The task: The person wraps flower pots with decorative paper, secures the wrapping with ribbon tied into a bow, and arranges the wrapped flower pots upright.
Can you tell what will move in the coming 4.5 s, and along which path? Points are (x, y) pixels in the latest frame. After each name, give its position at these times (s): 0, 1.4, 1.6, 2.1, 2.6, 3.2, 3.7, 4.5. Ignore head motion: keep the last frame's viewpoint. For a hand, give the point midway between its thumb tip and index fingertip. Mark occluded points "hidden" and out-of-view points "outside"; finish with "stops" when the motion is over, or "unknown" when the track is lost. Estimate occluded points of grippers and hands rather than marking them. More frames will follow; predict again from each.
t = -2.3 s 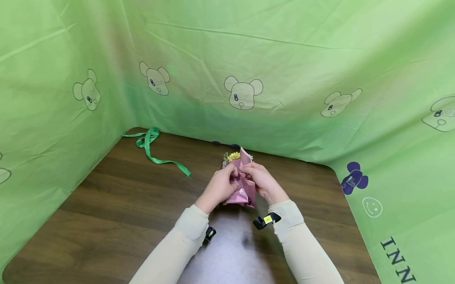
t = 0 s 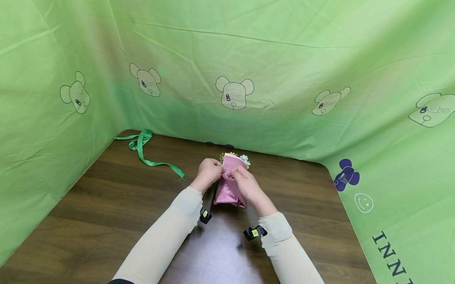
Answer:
flower pot wrapped in pink paper: (231, 181) (234, 182) (234, 182) (235, 181) (237, 182) (235, 183) (234, 190) (233, 193)
left hand: (228, 171) (233, 178) (235, 176) (235, 180) (237, 182) (239, 177) (235, 187) (235, 192)
right hand: (235, 175) (246, 182) (248, 191) (247, 199) (241, 208) (243, 179) (241, 188) (239, 197)

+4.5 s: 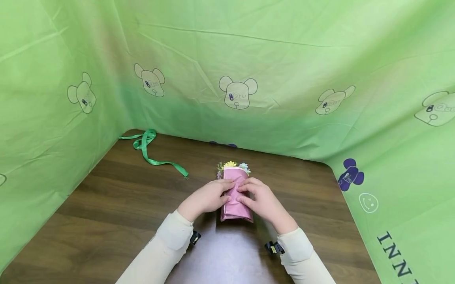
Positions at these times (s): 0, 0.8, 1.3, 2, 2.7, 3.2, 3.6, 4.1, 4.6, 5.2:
green satin ribbon: (145, 148) (145, 148) (145, 148) (145, 148) (145, 148) (145, 148) (145, 148) (145, 146) (147, 145) (154, 155)
left hand: (238, 192) (240, 199) (238, 197) (239, 197) (238, 197) (235, 195) (233, 190) (175, 166) (180, 172) (196, 170)

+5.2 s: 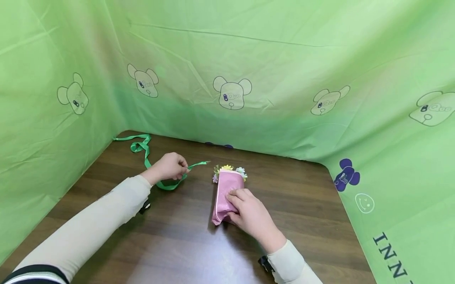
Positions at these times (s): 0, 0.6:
green satin ribbon: (146, 157) (189, 169)
left hand: (191, 172) (225, 150)

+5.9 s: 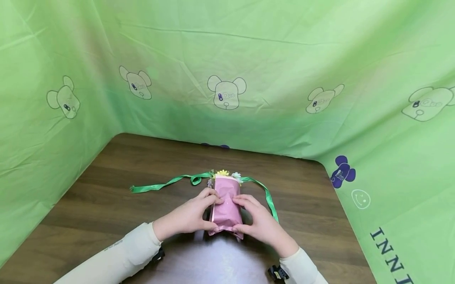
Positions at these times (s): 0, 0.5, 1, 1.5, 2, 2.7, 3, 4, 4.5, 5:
flower pot wrapped in pink paper: (226, 202) (225, 203) (225, 203) (226, 202) (225, 167) (224, 168) (225, 168) (225, 195) (223, 198) (221, 197)
green satin ribbon: (204, 175) (204, 175) (204, 175) (204, 175) (204, 175) (204, 175) (204, 175) (175, 188) (177, 188) (202, 200)
left hand: (225, 217) (225, 207) (218, 209) (219, 207) (221, 171) (220, 172) (221, 173) (220, 200) (217, 205) (203, 197)
right hand: (236, 215) (234, 206) (237, 211) (237, 208) (236, 174) (236, 174) (237, 174) (239, 204) (232, 197) (225, 202)

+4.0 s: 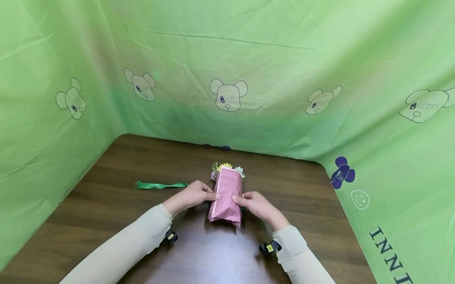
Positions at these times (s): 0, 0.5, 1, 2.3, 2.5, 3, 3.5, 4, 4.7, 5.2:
green satin ribbon: (179, 185) (181, 187) (204, 199) (202, 197) (202, 197) (213, 179) (223, 174) (223, 174) (227, 180) (239, 185)
left hand: (221, 199) (219, 204) (205, 196) (170, 152) (212, 153) (260, 173) (230, 198) (231, 203) (229, 207) unknown
right hand: (240, 203) (234, 196) (226, 201) (226, 200) (226, 200) (227, 201) (230, 199) (234, 196) (246, 191) unknown

